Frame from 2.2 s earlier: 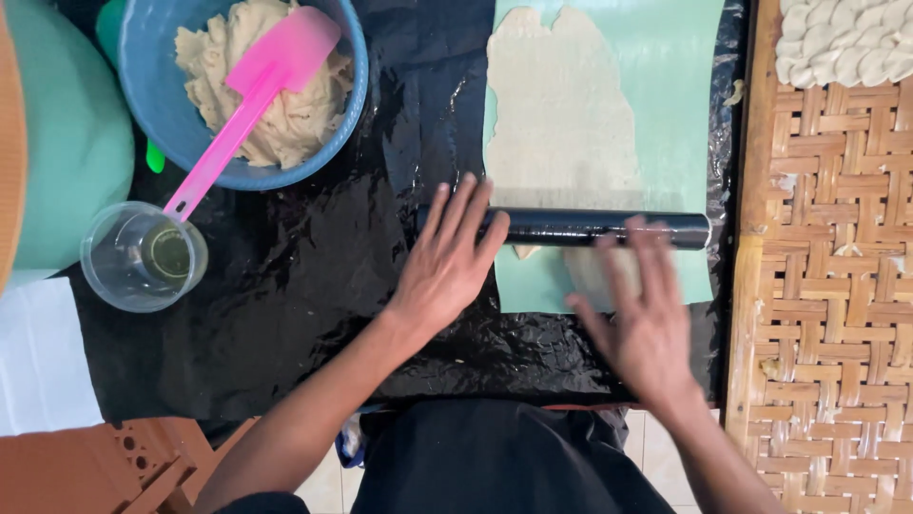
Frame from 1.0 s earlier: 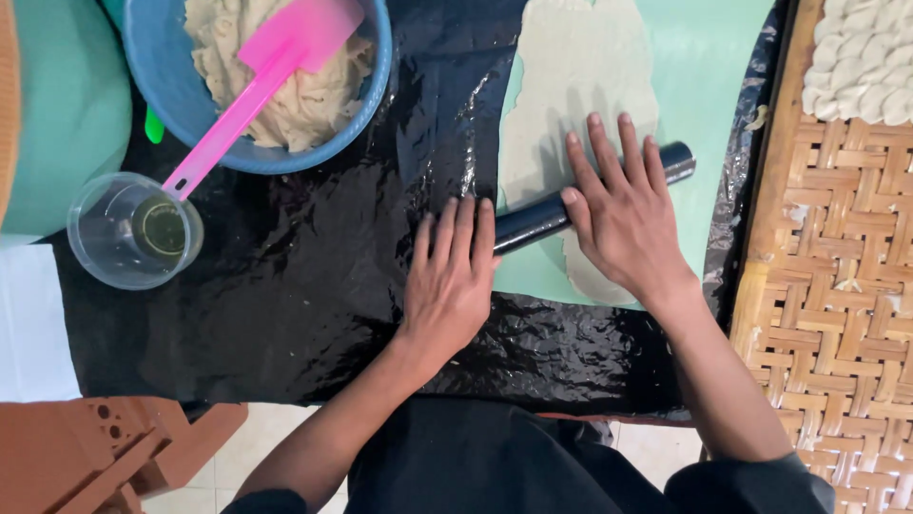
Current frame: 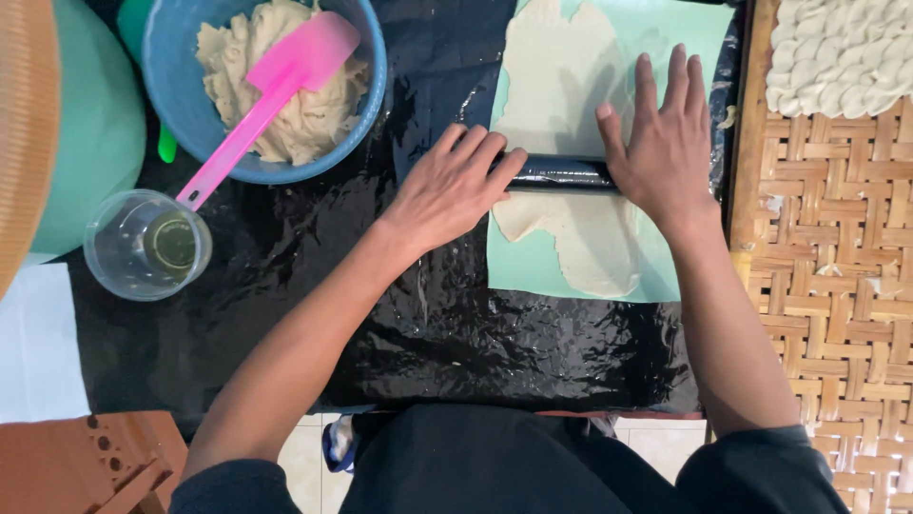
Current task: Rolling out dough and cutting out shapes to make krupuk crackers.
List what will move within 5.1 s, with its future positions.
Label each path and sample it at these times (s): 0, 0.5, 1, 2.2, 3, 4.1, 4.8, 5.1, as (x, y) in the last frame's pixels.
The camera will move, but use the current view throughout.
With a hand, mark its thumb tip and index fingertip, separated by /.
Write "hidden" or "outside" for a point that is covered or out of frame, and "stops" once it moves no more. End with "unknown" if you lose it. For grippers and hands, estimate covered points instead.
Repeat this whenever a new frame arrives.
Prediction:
black rolling pin: (568, 173) (576, 218) (585, 242) (570, 189) (574, 237) (574, 217) (573, 261) (572, 267)
flattened dough sheet: (565, 137) (569, 137) (571, 150) (574, 107) (573, 111) (563, 127) (564, 123) (563, 116)
left hand: (505, 193)/(512, 147) (525, 264)/(492, 169) (467, 238)/(500, 199) (517, 219)/(480, 133) (519, 314)/(494, 242) (526, 254)/(485, 152) (511, 346)/(488, 269) (519, 294)/(495, 232)
right hand: (605, 111)/(649, 58) (611, 197)/(656, 143) (548, 331)/(545, 301) (632, 161)/(669, 109) (625, 286)/(653, 236) (639, 193)/(674, 137) (633, 307)/(661, 260) (638, 312)/(662, 278)

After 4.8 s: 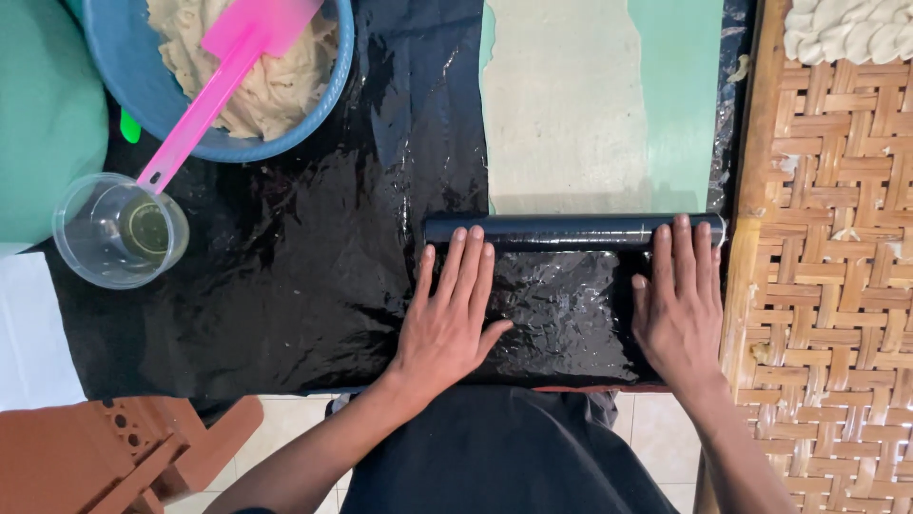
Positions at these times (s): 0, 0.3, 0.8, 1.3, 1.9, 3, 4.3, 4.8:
black rolling pin: (573, 230) (572, 237) (562, 136) (402, 97) stops
pink spatula: (234, 71) (234, 71) (234, 71) (234, 71) (230, 51) (267, 20) (474, 242) (464, 264)
left hand: (510, 323)/(483, 245) (516, 271)/(489, 207) (467, 223)/(442, 182) (355, 166)/(295, 138) (198, 69)/(203, 72) (257, 41)/(261, 57) (454, 280)/(464, 228) (448, 300)/(479, 234)
right hand: (636, 279)/(667, 229) (641, 284)/(667, 248) (700, 261)/(742, 240) (698, 247)/(691, 236) (365, 80)/(380, 16) (325, 75)/(355, 0) (595, 258)/(632, 220) (620, 245)/(662, 231)

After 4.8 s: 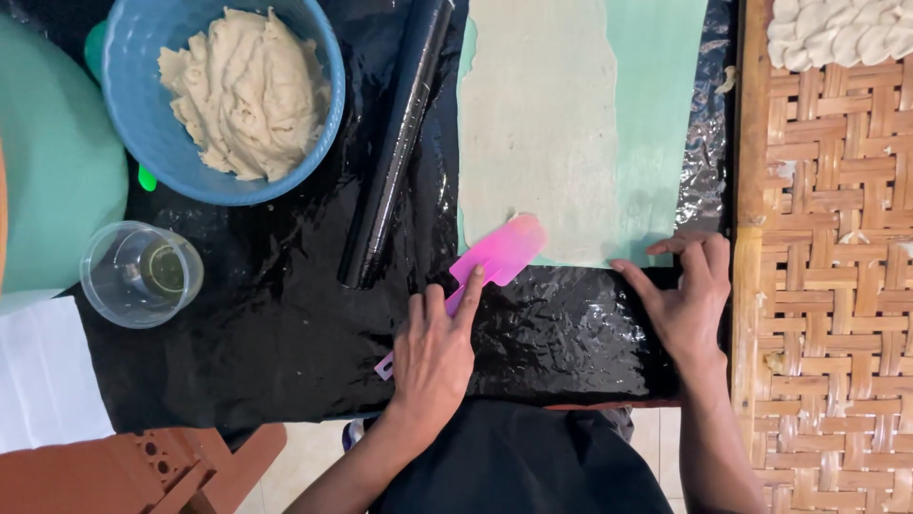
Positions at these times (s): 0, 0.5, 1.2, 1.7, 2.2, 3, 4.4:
black rolling pin: (397, 138) (397, 138) (397, 138) (435, 138) (550, 231) (546, 257) (556, 277)
pink spatula: (465, 291) (453, 290) (344, 190) (346, 178) stops
flattened dough sheet: (538, 106) (538, 106) (538, 106) (538, 106) (529, 111) (528, 136) (525, 132)
left hand: (451, 327)/(477, 263) (447, 322)/(473, 270) (346, 232)/(333, 184) (411, 244)/(370, 196) (466, 253)/(485, 205) (504, 290)/(489, 224) (498, 303)/(501, 260)
right hand: (617, 267)/(657, 251) (619, 275)/(661, 249) (629, 271)/(673, 249) (644, 263)/(680, 240) (583, 223)/(603, 167) (590, 248)/(629, 188) (608, 287)/(633, 238)

